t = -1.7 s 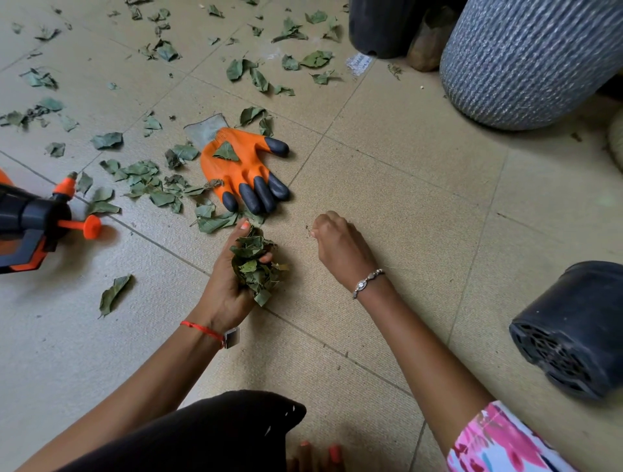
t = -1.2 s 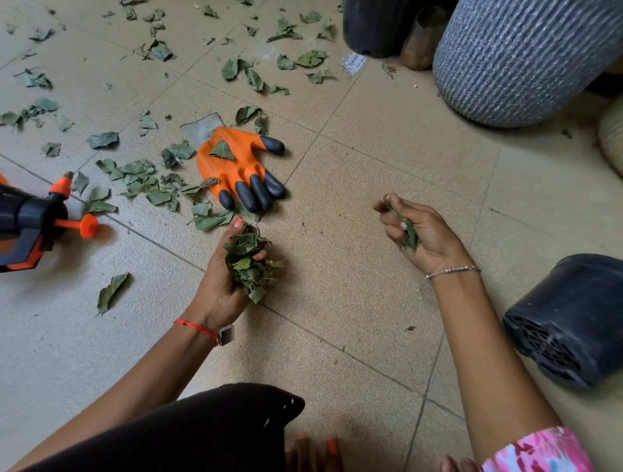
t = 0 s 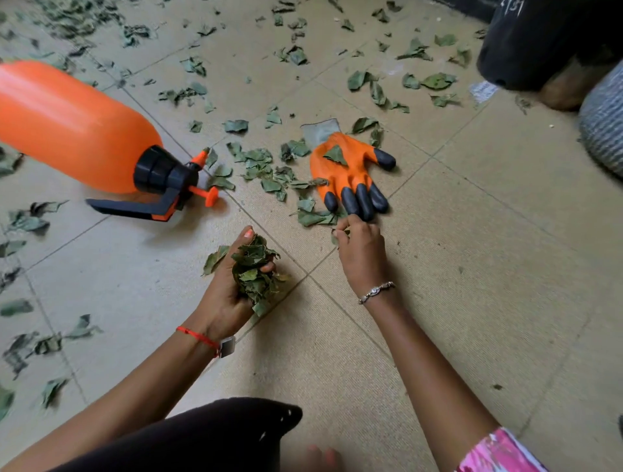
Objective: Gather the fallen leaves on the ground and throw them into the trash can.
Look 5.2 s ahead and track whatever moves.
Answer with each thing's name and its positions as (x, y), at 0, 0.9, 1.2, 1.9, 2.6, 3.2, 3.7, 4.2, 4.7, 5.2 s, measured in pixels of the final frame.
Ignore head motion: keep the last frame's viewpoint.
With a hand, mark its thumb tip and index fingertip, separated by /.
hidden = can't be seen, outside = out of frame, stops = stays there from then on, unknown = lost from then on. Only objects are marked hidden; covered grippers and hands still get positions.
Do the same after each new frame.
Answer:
bunch of dry green leaves: (255, 272) (259, 265) (252, 250) (252, 250) (249, 253) (259, 255) (261, 255) (271, 252) (301, 220) (312, 225)
small handful of green leaves: (321, 216) (304, 230) (306, 224) (299, 224) (290, 212) (373, 237) (332, 244) (347, 228) (424, 230) (511, 101)
left hand: (256, 228)/(257, 239) (257, 223)/(260, 225) (250, 209)/(253, 214) (248, 207)/(250, 212) (245, 212)/(248, 214) (257, 213)/(261, 214) (260, 215)/(263, 216) (272, 211)/(273, 210) (300, 179)/(305, 192) (301, 188)/(312, 196)
right hand: (340, 227)/(340, 224) (319, 207)/(312, 197) (337, 158)/(343, 154) (308, 191)/(310, 189) (283, 237)/(289, 235) (356, 217)/(356, 226) (317, 243)/(333, 230) (328, 222)/(334, 241) (389, 200)/(399, 222) (373, 284)/(368, 275)

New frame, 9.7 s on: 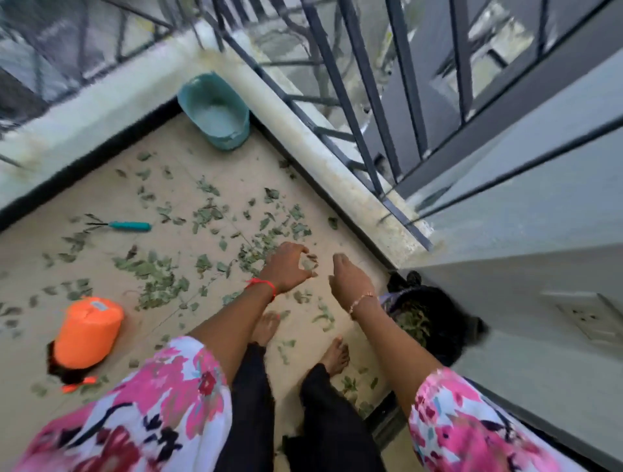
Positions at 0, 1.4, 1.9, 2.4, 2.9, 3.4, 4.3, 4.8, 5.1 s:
right hand: (336, 272)/(337, 256) outside outside unknown

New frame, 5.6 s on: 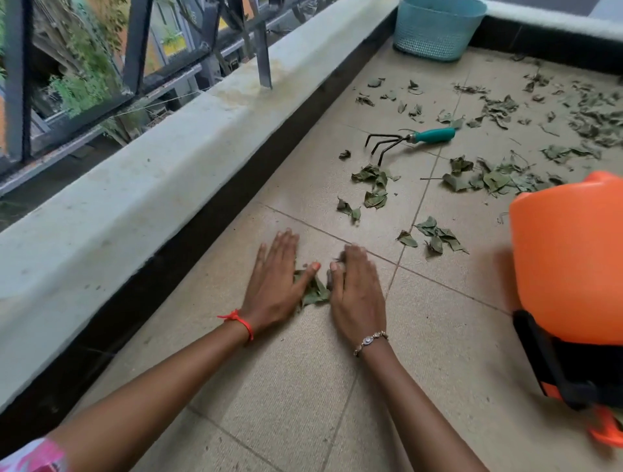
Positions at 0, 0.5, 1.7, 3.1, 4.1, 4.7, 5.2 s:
pile of green and brown leaves: (313, 288) (342, 289) (338, 283) (336, 283) (319, 260) (287, 274) (261, 287)
left hand: (317, 263)/(297, 227) (349, 232)/(335, 202) (342, 189)/(337, 168) (330, 221)/(337, 213) (308, 240)/(327, 237) (283, 254)/(302, 249) (263, 248)/(255, 249)
right hand: (332, 264)/(347, 240) (412, 222)/(429, 207) (358, 175)/(358, 173) (358, 254)/(362, 221) (303, 247)/(305, 238) (276, 249)/(279, 224) (300, 266)/(298, 244)

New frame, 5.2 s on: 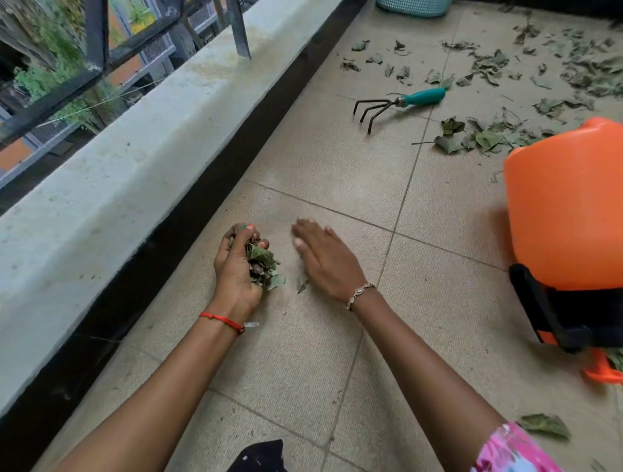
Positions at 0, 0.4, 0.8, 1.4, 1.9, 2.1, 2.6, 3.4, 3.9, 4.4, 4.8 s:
pile of green and brown leaves: (259, 265) (257, 271) (278, 276) (306, 311) (269, 299) (230, 299) (207, 308) (295, 326) (296, 319) (293, 304) (373, 318)
left hand: (257, 225)/(249, 227) (250, 231)/(244, 233) (274, 237)/(267, 246) (320, 259)/(330, 269) (268, 271)/(270, 263) (225, 275)/(230, 265) (193, 288)/(201, 275) (298, 293)/(306, 296) (308, 297)/(303, 286) (305, 273)/(302, 271) (405, 288)/(401, 291)
right hand: (296, 240)/(293, 219) (315, 302)/(295, 282) (387, 287)/(383, 275) (316, 300)/(304, 276) (325, 316)/(358, 275) (259, 329)/(295, 273) (270, 334)/(255, 308) (302, 319)/(296, 306) (332, 317)/(339, 296) (335, 333)/(332, 327) (427, 306)/(416, 308)

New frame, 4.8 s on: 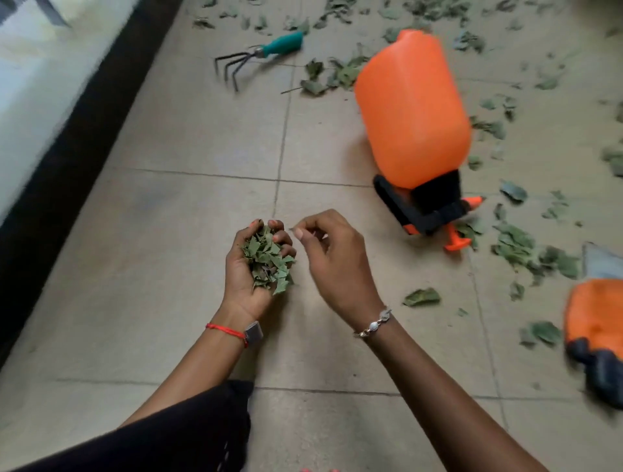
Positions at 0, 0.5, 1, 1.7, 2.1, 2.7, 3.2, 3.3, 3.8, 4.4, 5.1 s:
pile of green and brown leaves: (268, 260) (374, 270) (398, 276) (402, 270) (413, 270) (427, 272) (418, 271) (415, 270) (399, 268) (407, 278) (424, 301)
cluster of green leaf pieces: (515, 245) (515, 245) (519, 243) (507, 251) (506, 250) (495, 282) (484, 292) (483, 291) (455, 267) (517, 258) (561, 395)
left hand: (270, 219)/(272, 224) (381, 230)/(389, 235) (405, 237)/(414, 243) (426, 235)/(409, 235) (433, 237)/(425, 239) (453, 238)/(435, 238) (442, 236)/(427, 237) (439, 236)/(422, 236) (419, 235)/(406, 235) (431, 244)/(414, 243) (451, 269)/(435, 268)
right hand: (299, 230)/(291, 235) (409, 292)/(407, 266) (502, 247)/(494, 233) (473, 233)/(486, 216) (473, 226)/(481, 229) (528, 262)/(526, 243) (530, 285)/(549, 270) (499, 292)/(544, 276) (442, 259)/(453, 244) (505, 240)/(502, 262) (525, 373)/(532, 369)

